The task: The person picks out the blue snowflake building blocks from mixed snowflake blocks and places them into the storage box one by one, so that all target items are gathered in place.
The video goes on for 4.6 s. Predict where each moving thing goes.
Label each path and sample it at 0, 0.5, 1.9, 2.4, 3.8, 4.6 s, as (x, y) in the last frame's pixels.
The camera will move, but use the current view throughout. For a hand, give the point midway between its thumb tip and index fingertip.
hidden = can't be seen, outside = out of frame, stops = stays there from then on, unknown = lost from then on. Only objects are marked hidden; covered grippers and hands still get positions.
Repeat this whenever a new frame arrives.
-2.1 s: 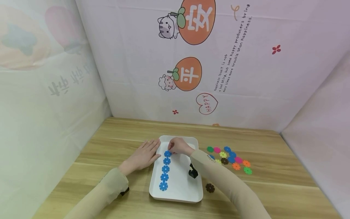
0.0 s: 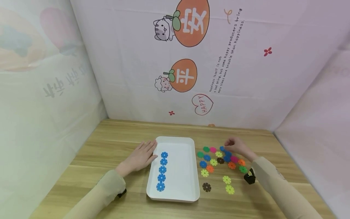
blue snowflake block: (228, 154) (228, 154) (228, 154) (227, 154) (213, 155) (187, 172)
right hand: (228, 148) (234, 153) (233, 154) (230, 154) (218, 154) (193, 169)

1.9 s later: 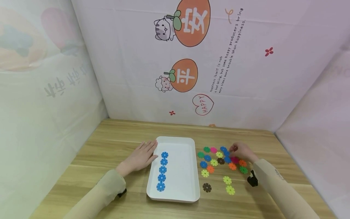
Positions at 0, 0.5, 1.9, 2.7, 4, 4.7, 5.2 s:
blue snowflake block: (228, 154) (228, 155) (214, 156) (187, 172) (178, 186) stops
right hand: (233, 154) (230, 155) (219, 154) (194, 169) (183, 182) (192, 169) (213, 149)

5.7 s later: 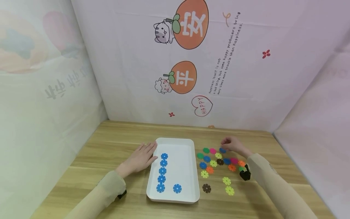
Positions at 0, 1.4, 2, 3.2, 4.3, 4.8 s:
blue snowflake block: (223, 150) (223, 150) (220, 150) (186, 168) (179, 178) (177, 178)
right hand: (225, 146) (228, 152) (226, 151) (192, 166) (183, 175) (182, 174)

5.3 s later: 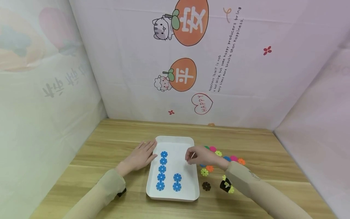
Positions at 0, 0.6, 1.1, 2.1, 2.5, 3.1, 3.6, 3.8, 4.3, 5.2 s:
blue snowflake block: (226, 158) (226, 158) (226, 159) (226, 158) (226, 158) (208, 156) (193, 161) (188, 164) (180, 168) (178, 169)
right hand: (191, 162) (219, 157) (231, 160) (231, 160) (231, 157) (214, 155) (199, 159) (194, 162) (186, 165) (182, 166)

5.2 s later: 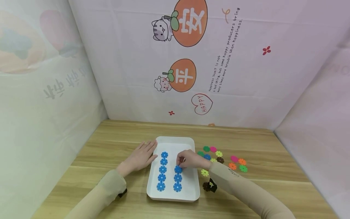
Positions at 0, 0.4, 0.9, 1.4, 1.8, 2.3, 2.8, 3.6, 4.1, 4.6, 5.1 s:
blue snowflake block: (207, 157) (207, 157) (207, 157) (207, 157) (207, 157) (207, 157) (207, 157) (198, 154) (184, 157) (179, 161) (178, 162)
right hand: (182, 166) (183, 165) (199, 155) (210, 155) (211, 157) (211, 158) (212, 157) (203, 152) (189, 155) (184, 159) (183, 160)

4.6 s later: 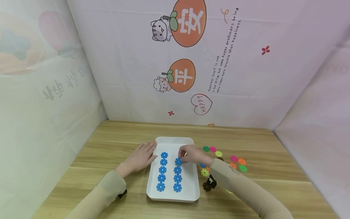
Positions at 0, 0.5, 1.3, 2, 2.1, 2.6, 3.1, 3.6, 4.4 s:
blue snowflake block: (203, 165) (203, 165) (203, 165) (203, 165) (203, 165) (202, 163) (202, 163) (203, 163) (185, 150)
right hand: (184, 159) (183, 160) (187, 156) (204, 159) (205, 160) (206, 164) (205, 164) (206, 160) (190, 148)

